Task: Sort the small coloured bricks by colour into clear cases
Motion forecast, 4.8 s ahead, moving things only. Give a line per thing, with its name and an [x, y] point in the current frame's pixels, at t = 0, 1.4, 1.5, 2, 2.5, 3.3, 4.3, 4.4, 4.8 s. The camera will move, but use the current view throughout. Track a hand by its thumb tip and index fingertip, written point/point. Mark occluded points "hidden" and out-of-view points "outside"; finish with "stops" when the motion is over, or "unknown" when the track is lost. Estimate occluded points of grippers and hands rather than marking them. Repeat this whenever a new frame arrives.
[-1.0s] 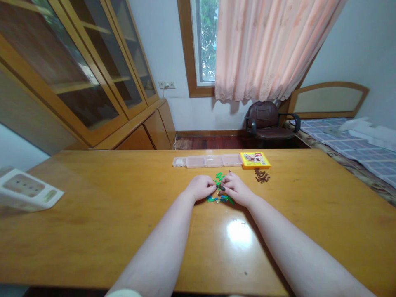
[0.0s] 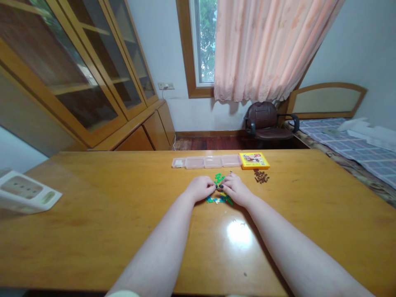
pile of mixed coloured bricks: [220, 199] [219, 197] [219, 197] [210, 196] stops
left hand: [215, 187]/[214, 193] [212, 183]/[216, 181] [210, 180]/[215, 177] [206, 175]/[209, 179] [206, 190]/[201, 196] [202, 199]/[203, 199] [206, 204]/[203, 201] [206, 204]/[201, 196] [199, 193]/[199, 182]
right hand: [220, 186]/[219, 192] [225, 178]/[225, 183] [223, 180]/[222, 183] [217, 203]/[210, 201] [217, 198]/[212, 197] [214, 203]/[209, 198] stops

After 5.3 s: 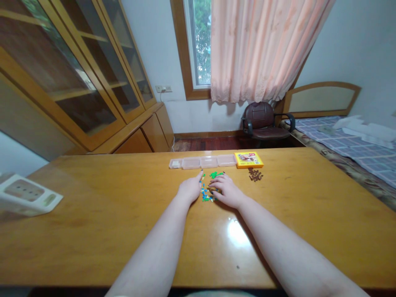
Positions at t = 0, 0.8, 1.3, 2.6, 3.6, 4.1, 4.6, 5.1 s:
left hand: [200, 183]/[203, 173] [204, 183]/[205, 176] [205, 183]/[209, 175] [197, 191]/[190, 190] [196, 180]/[202, 176] [199, 180]/[204, 176] [202, 184]/[204, 175] [202, 186]/[201, 173]
right hand: [212, 193]/[208, 190] [213, 189]/[211, 186] [213, 189]/[211, 187] [212, 203]/[204, 198] [207, 210]/[201, 199] [209, 197]/[206, 193] stops

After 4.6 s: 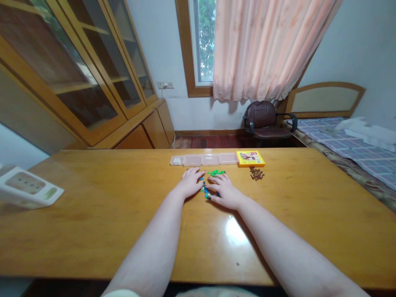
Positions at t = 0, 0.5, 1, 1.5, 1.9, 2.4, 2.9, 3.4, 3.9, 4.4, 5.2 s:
left hand: [202, 182]/[205, 172] [203, 183]/[202, 170] [204, 184]/[202, 170] [204, 180]/[203, 169] [200, 177]/[204, 169] [197, 176]/[204, 176] [205, 192]/[207, 173] [204, 189]/[206, 173] [200, 184]/[204, 171] [199, 179]/[205, 172] [201, 180]/[207, 174]
right hand: [209, 198]/[205, 189] [209, 196]/[206, 191] [209, 195]/[207, 186] [208, 199]/[204, 188] [206, 202]/[202, 190] [212, 187]/[211, 180] [211, 192]/[210, 194] [211, 194]/[207, 192] [212, 188]/[208, 183] [211, 195]/[207, 197] [214, 184]/[211, 178]

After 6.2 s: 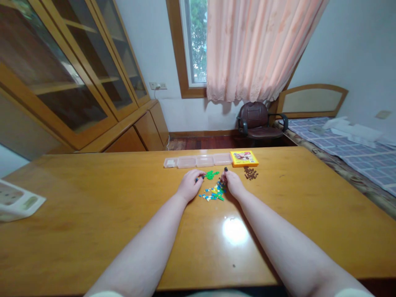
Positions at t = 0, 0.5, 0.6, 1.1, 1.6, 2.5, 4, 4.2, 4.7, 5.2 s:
left hand: [201, 178]/[205, 176] [219, 206]/[228, 190] [222, 210]/[234, 195] [231, 200]/[233, 188] [230, 195]/[218, 178] [225, 198]/[228, 187] [197, 190]/[201, 191] [199, 193]/[202, 195] [200, 188]/[207, 183] [199, 189]/[205, 191]
right hand: [225, 170]/[224, 182] [239, 163]/[232, 174] [240, 163]/[233, 174] [239, 164]/[233, 173] [237, 164]/[232, 174] [235, 165]/[231, 174] [216, 180]/[217, 185] [213, 183]/[211, 186] [213, 181]/[211, 183] [213, 183]/[211, 192]

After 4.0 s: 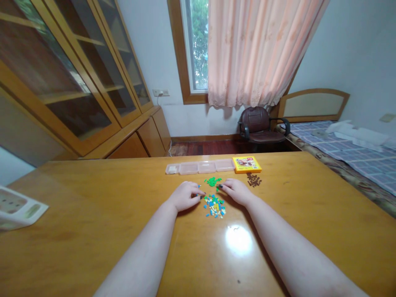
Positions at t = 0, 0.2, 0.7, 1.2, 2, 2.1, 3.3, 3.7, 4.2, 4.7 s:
left hand: [201, 197]/[204, 198] [202, 200]/[206, 202] [203, 195]/[210, 190] [202, 197]/[208, 198] [204, 200]/[212, 202] [203, 200]/[211, 203] [204, 199]/[212, 195] [204, 198]/[212, 198] [206, 205]/[216, 206] [207, 205]/[216, 206]
right hand: [220, 186]/[220, 192] [217, 191]/[214, 194] [216, 188]/[214, 190] [216, 190]/[215, 200] [217, 187]/[216, 196] [218, 186]/[216, 194] [216, 190]/[217, 199] stops

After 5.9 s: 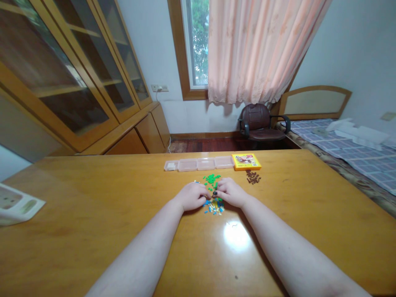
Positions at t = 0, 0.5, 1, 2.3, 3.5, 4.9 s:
right hand: [214, 193]/[220, 200] [214, 190]/[215, 197] [217, 185]/[222, 198] [218, 182]/[218, 192] [217, 183]/[216, 193] [217, 184]/[220, 196]

